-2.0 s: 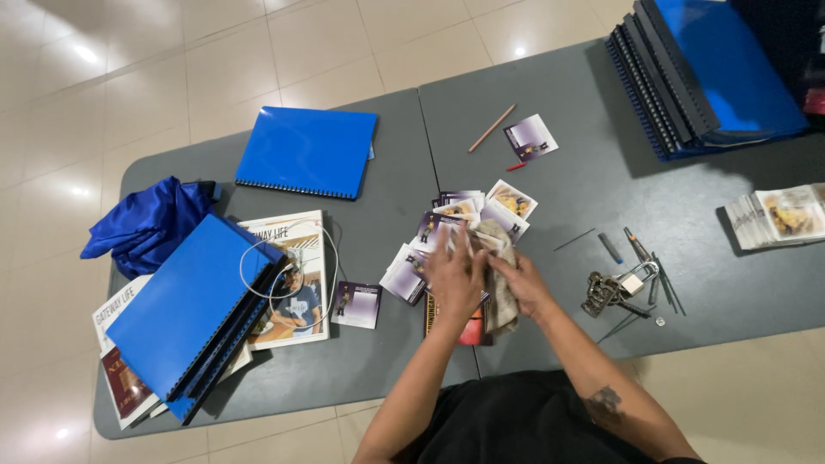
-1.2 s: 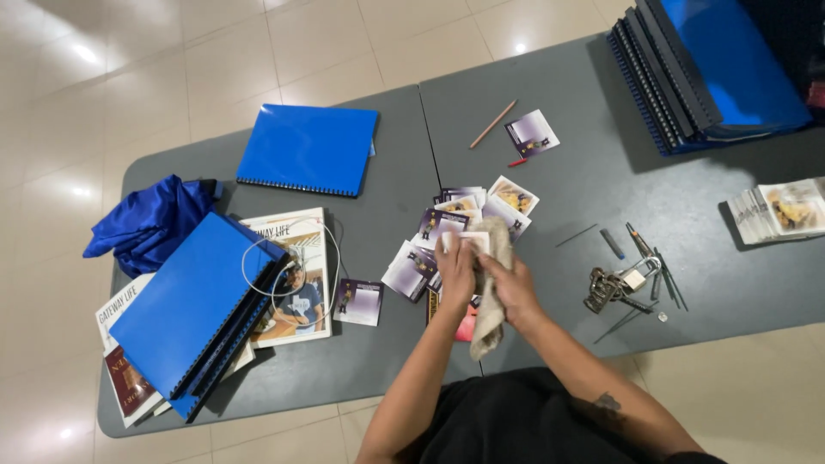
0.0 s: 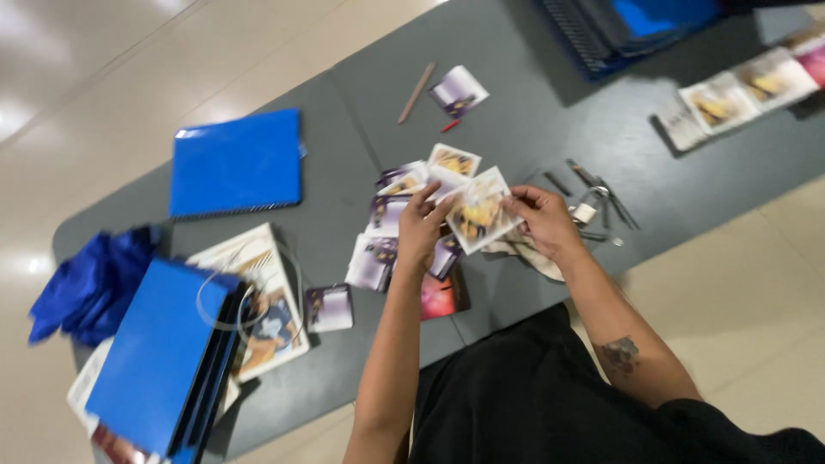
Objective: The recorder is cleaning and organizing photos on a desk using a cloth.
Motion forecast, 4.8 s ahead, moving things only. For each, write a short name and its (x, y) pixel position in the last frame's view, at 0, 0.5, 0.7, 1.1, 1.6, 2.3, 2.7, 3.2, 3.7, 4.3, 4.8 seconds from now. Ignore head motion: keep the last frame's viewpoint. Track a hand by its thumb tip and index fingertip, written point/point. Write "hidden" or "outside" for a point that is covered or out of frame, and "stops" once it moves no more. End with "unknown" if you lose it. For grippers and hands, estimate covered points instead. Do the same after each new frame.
beige cloth: (526, 250) (526, 250) (526, 250) (526, 250) (526, 250) (526, 250) (526, 250) (482, 222) (456, 248) (476, 248) (417, 256)
yellow and purple picture card: (482, 210) (598, 161) (654, 142) (691, 120) (690, 124) (712, 106) (694, 107) stops
left hand: (450, 200)/(443, 183) (565, 172)/(560, 167) (617, 154)/(612, 147) (658, 129)/(651, 123) (661, 133)/(653, 128) (643, 127)/(630, 121) (495, 173)/(484, 170) (417, 226)/(384, 207) (414, 242)/(401, 229) (402, 229)/(398, 230) (411, 241)/(423, 225)
right hand: (506, 203)/(503, 197) (629, 162)/(625, 156) (684, 144)/(684, 136) (713, 127)/(718, 116) (710, 130)/(712, 120) (688, 117)/(694, 104) (524, 169)/(521, 155) (482, 251)/(470, 205) (451, 231)/(449, 204) (472, 216)/(468, 217) (416, 244)/(420, 220)

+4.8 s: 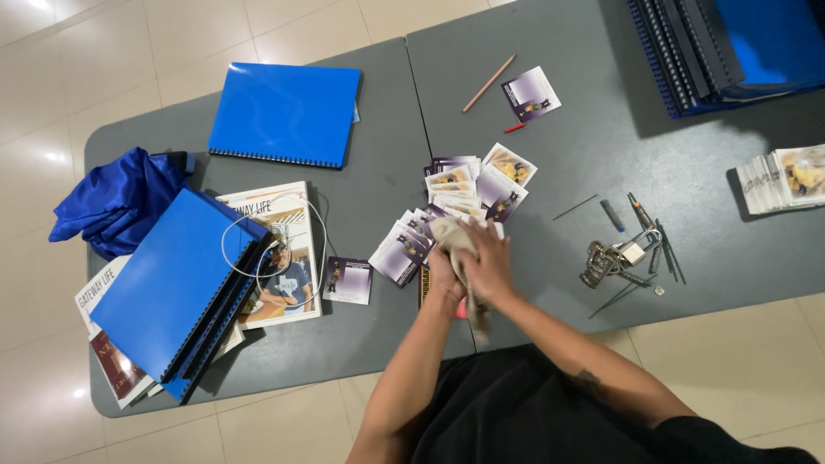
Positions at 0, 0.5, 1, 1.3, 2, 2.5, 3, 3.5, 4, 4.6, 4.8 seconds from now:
beige cloth: (462, 258) (484, 254) (524, 263) (482, 250) (507, 254) (506, 242) stops
yellow and purple picture card: (454, 219) (469, 230) (487, 245) (475, 234) (448, 209) (504, 196) (619, 183) (772, 174) (776, 176) (791, 169) (795, 178)
left hand: (455, 240)/(470, 226) (473, 237)/(481, 230) (478, 238)/(477, 228) (465, 219)/(460, 196) (432, 201)/(437, 181) (482, 209)/(480, 201) (585, 199)/(580, 200) (727, 189)/(716, 180) (731, 192)/(723, 186) (720, 185)/(703, 179) (665, 181)/(651, 176)
right hand: (460, 245)/(469, 221) (483, 215)/(481, 214) (514, 210)/(478, 216) (475, 225)/(463, 225) (488, 243)/(505, 192) (530, 208)/(524, 184) (638, 200)/(640, 185) (788, 192)/(792, 182) (782, 194)/(789, 182) (781, 183)/(797, 164) (719, 178)/(727, 160)

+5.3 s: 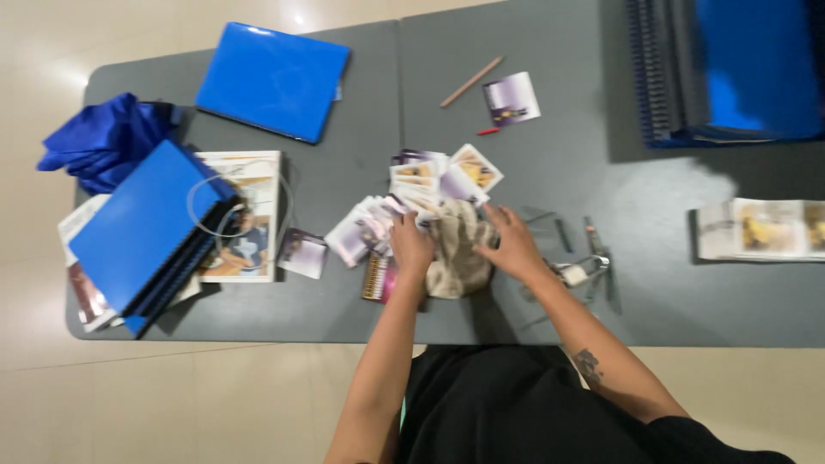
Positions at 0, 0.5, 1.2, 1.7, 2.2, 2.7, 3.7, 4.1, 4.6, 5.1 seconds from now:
beige cloth: (456, 249) (458, 245) (428, 246) (430, 259) (400, 266) (429, 264) (472, 266) stops
yellow and purple picture card: (408, 238) (409, 239) hidden hidden hidden (396, 213) (461, 194) (538, 206) (662, 226) (758, 218)
left hand: (427, 232)/(416, 212) (412, 248)/(417, 237) (422, 231)/(443, 230) (410, 220)/(402, 196) (390, 225)/(420, 217) (414, 223)/(404, 197) (452, 210)/(446, 197) (520, 231)/(530, 217) (628, 231)/(619, 214) (718, 227)/(712, 215)
right hand: (476, 244)/(486, 203) (460, 241)/(466, 210) (439, 227)/(446, 207) (426, 238)/(433, 221) (409, 245)/(412, 218) (428, 244)/(433, 236) (479, 214)/(482, 211) (546, 215)/(538, 207) (674, 233)/(675, 226) (779, 230)/(796, 219)

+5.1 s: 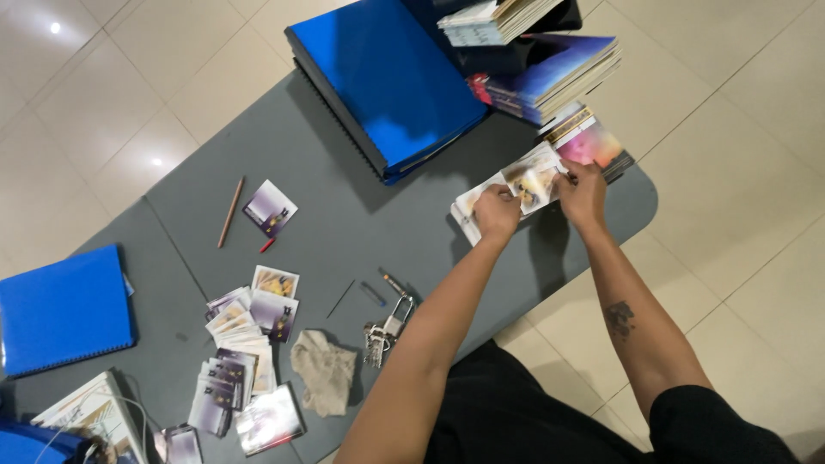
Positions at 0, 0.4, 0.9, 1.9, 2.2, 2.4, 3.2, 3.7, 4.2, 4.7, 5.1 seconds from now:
beige cloth: (322, 371) (322, 371) (322, 371) (318, 362) (321, 353) (299, 361) (306, 364) (244, 383) (258, 367) (282, 374) (234, 386)
yellow and purple picture card: (536, 178) (535, 178) (539, 157) stops
yellow and purple picture card: hidden hidden hidden (211, 385) (211, 385) (211, 385) (225, 388) (230, 384) (250, 400) (243, 384) (252, 383)
left hand: (517, 198)/(509, 190) (522, 196)/(509, 188) (500, 196)/(490, 187) (283, 348)/(259, 335) (276, 355)/(271, 346) (262, 364)/(258, 361) (271, 387)/(243, 361) (264, 371)/(261, 355) (247, 375)/(269, 345) (255, 366)/(236, 349) (246, 372)/(279, 341)
right hand: (558, 177)/(563, 162) (556, 174)/(561, 158) (534, 186)/(542, 156) (348, 383)/(313, 338) (343, 345)/(330, 322) (322, 343)/(313, 319) (320, 347)/(316, 321) (270, 358)/(257, 331) (268, 350)/(278, 317) (277, 341)/(270, 337) (242, 377)/(234, 341)

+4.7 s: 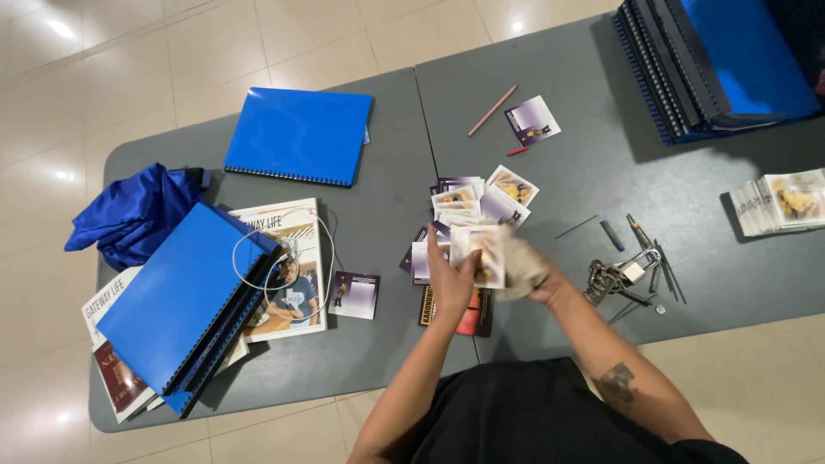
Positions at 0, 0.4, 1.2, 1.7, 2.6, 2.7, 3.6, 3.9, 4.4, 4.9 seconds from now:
beige cloth: (520, 264) (478, 253) (506, 255) (471, 255) (512, 262) stops
yellow and purple picture card: (478, 256) (469, 264) (468, 239) (476, 232) (492, 217) (507, 204) (675, 176) (776, 176) outside outside
left hand: (478, 251)/(449, 232) (452, 257)/(479, 246) (460, 240)/(463, 233) (455, 246)/(475, 241) (486, 223)/(480, 208) (478, 225)/(472, 208) (625, 199)/(614, 197) (713, 197)/(700, 193) (769, 202)/(758, 196) (765, 207)/(751, 202)
right hand: (512, 236)/(487, 235) (469, 253)/(466, 220) (489, 234)/(486, 230) (467, 251)/(469, 229) (513, 218)/(509, 217) (524, 215)/(523, 214) (678, 198)/(677, 196) (767, 204)/(768, 202) outside outside

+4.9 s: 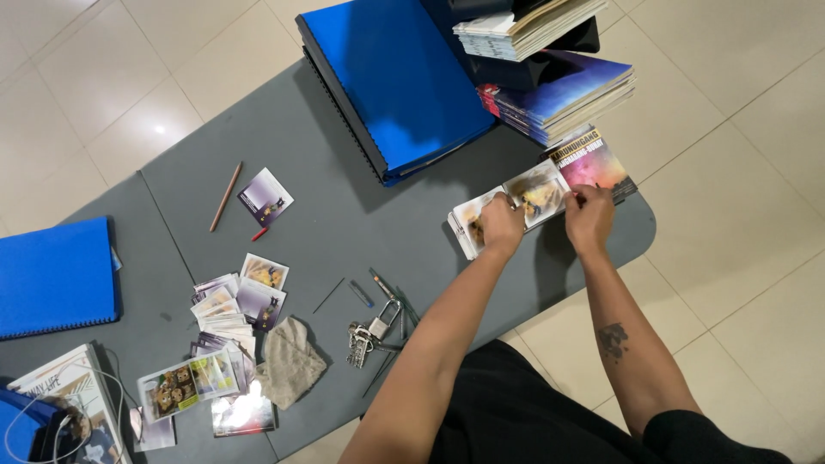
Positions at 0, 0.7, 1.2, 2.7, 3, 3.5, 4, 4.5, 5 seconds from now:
beige cloth: (291, 361) (291, 361) (291, 361) (288, 349) (229, 385) (254, 359) (297, 343) (252, 368) (249, 368)
yellow and purple picture card: (191, 383) (191, 383) (191, 383) (222, 370) (216, 380) (203, 400) (194, 407) (193, 411) hidden
left hand: (521, 207)/(511, 204) (373, 238)/(372, 241) (264, 366)/(225, 369) (258, 362)/(253, 362) (246, 358)/(256, 349) (252, 366)/(271, 343) (237, 360)/(237, 341) (238, 367)/(258, 345) (241, 361)/(262, 341)
right hand: (568, 194)/(573, 188) (471, 225)/(471, 212) (338, 354)/(318, 321) (295, 349)/(292, 325) (242, 383)/(228, 357) (256, 350)/(250, 327) (302, 333)/(301, 318) (261, 367)/(252, 338) (264, 361)/(251, 336)

